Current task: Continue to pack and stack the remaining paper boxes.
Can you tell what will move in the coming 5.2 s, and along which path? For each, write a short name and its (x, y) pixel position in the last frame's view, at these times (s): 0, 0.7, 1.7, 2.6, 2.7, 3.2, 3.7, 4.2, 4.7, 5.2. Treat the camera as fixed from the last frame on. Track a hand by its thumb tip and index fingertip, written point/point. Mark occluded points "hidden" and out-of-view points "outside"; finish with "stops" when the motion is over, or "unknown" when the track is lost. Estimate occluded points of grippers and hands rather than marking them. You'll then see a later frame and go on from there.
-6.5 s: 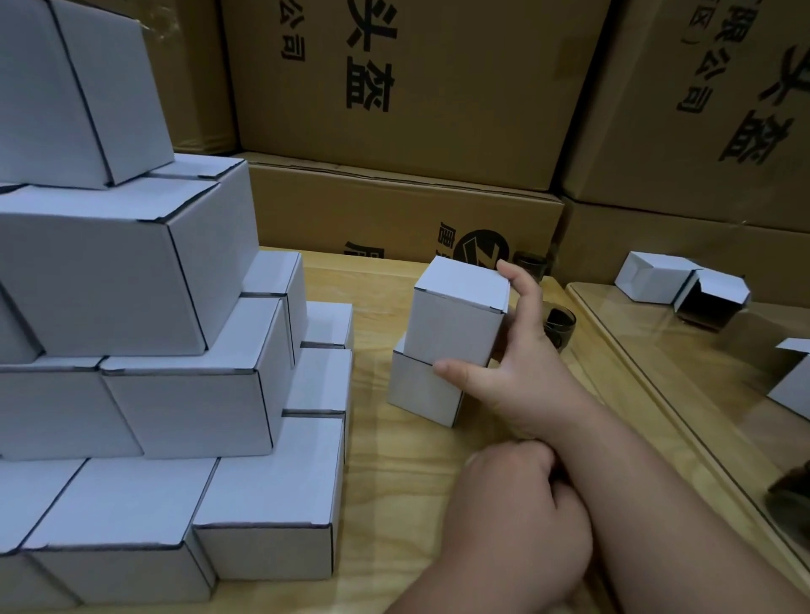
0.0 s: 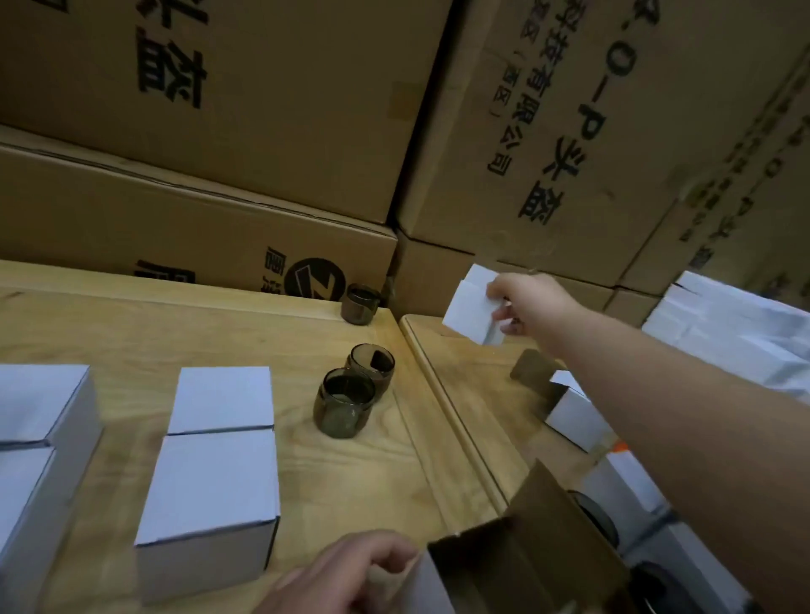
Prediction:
white paper box with tuck lid: hidden (435, 465) (435, 465) (435, 465) (435, 465) (486, 433) (456, 405) (456, 405) (445, 383) (364, 460)
white paper box with tuck lid: hidden (581, 592) (557, 443) stops
smoky brown glass cup: (343, 404) (343, 404) (336, 405) (470, 472) (461, 467) (463, 453) (458, 462) (398, 577) (408, 594) (407, 581)

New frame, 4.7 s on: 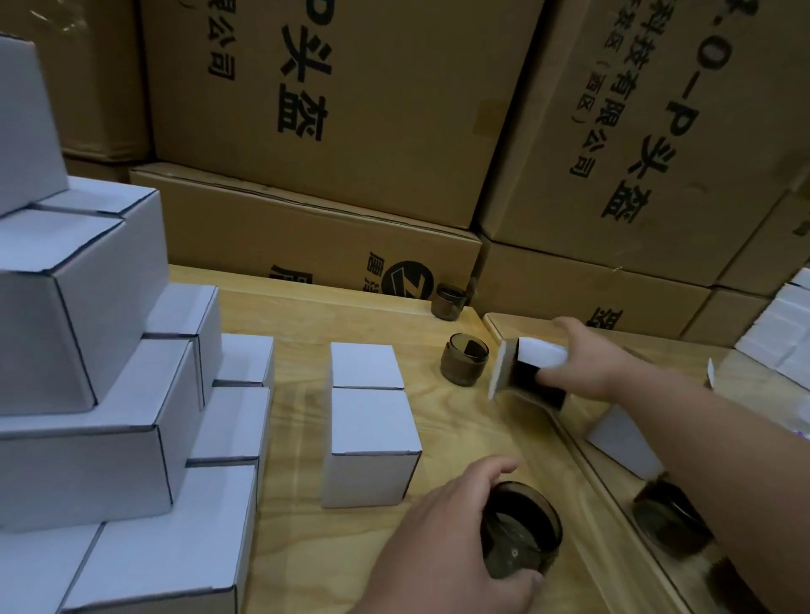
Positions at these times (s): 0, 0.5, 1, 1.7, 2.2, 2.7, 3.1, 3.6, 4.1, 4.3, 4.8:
white paper box with tuck lid: (534, 371) (473, 425) (485, 440) (504, 454) (541, 493) (528, 493) (556, 515) (527, 528) (532, 528) (532, 527) (527, 518)
smoky brown glass cup: (518, 534) (525, 526) (578, 490) (573, 444) (615, 474) (630, 495) (639, 485) (604, 535) (601, 489) (576, 495) (542, 505)
left hand: (554, 575)/(533, 461) (569, 587)/(535, 448) (579, 594)/(552, 452) (562, 575)/(474, 407) (566, 587)/(483, 414) (527, 562)/(499, 419) (548, 574)/(510, 424) (552, 572)/(519, 431) (546, 578)/(526, 463) (548, 580)/(514, 460) (543, 571)/(515, 440)
right hand: (536, 378)/(555, 325) (504, 407)/(517, 444) (552, 523)/(541, 451) (575, 435)/(537, 421) (626, 472)/(580, 437) (670, 497)/(574, 452) (665, 474)/(567, 446) (623, 527)/(552, 462) (567, 494)/(579, 439) (552, 505)/(580, 435) (548, 494)/(536, 510)

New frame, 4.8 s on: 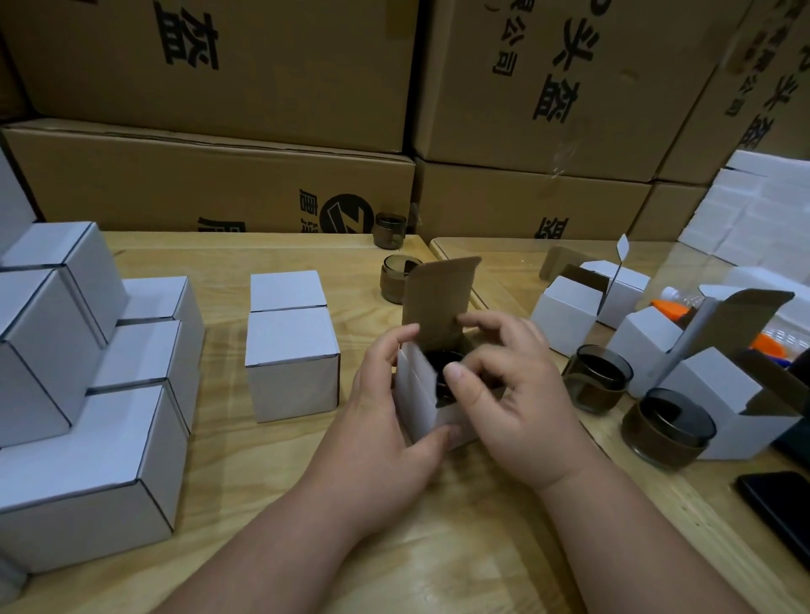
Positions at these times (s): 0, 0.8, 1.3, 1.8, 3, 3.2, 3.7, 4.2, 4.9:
white paper box with tuck lid: (437, 390) (457, 395) (454, 392) (447, 391) (440, 385) (439, 359) (374, 307) (355, 299) (356, 300)
left hand: (458, 433)/(419, 324) (454, 420)/(460, 388) (435, 383)/(431, 339) (424, 378)/(420, 326) (409, 371)/(416, 335) (421, 387)/(418, 336) (456, 416)/(456, 425) (456, 410)/(454, 416) (452, 402)/(449, 415)
right hand: (453, 365)/(453, 386) (494, 332)/(471, 331) (465, 374)/(477, 358) (448, 355)/(471, 354) (434, 398)/(460, 384) (435, 374)/(445, 345) (381, 323)/(388, 286) (363, 316)/(367, 285) (416, 299)/(417, 274)

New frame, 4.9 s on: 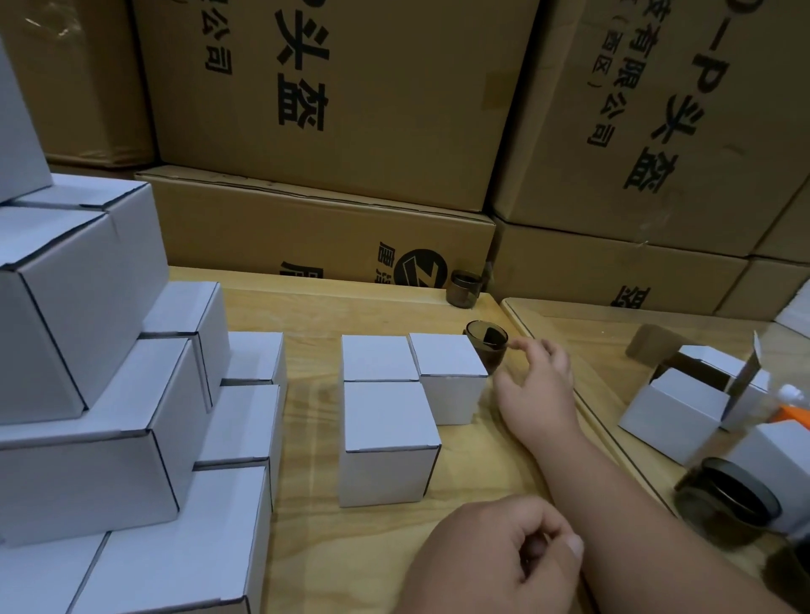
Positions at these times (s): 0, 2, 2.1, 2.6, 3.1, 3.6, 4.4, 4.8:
white paper box with tuck lid: (680, 410) (582, 499) (585, 499) (571, 491) (557, 484) (564, 488) (551, 499) (554, 499)
smoky brown glass cup: (485, 346) (485, 346) (485, 346) (520, 364) (569, 388) (728, 432) (625, 451) (592, 463)
left hand: (584, 534)/(580, 550) (595, 596)/(537, 411) (588, 593)/(543, 413) unknown
right hand: (500, 372)/(502, 345) (632, 441)/(611, 420) unknown

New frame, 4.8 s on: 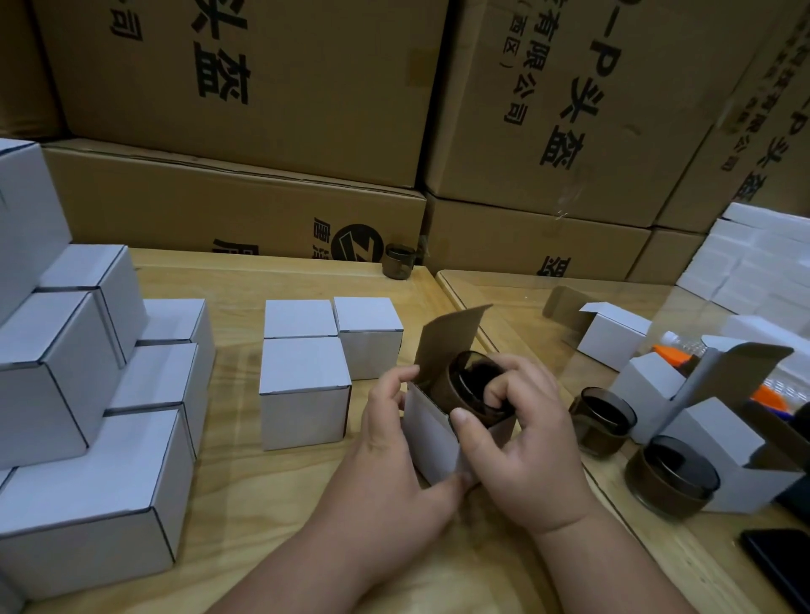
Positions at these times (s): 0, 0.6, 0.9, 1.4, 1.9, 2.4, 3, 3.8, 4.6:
white paper box with tuck lid: (456, 428) (459, 415) (458, 413) (462, 419) (461, 420) (452, 418) (454, 405) (382, 387) (387, 379)
smoky brown glass cup: (475, 387) (463, 408) (461, 403) hidden hidden hidden hidden hidden hidden
left hand: (481, 479)/(420, 365) (451, 455)/(437, 351) (439, 440)/(459, 374) (422, 435)/(460, 402) (420, 428)/(430, 392) (435, 440)/(438, 377) (434, 447)/(446, 407) (511, 520)/(486, 528) (297, 373)/(212, 336)
right hand: (463, 411)/(492, 415) (519, 376)/(494, 364) (510, 375)/(497, 338) (491, 385)/(486, 368) (477, 392)/(486, 379) (461, 413)/(481, 401) (461, 427)/(474, 407) (401, 412)/(415, 378) (443, 344)/(437, 322)

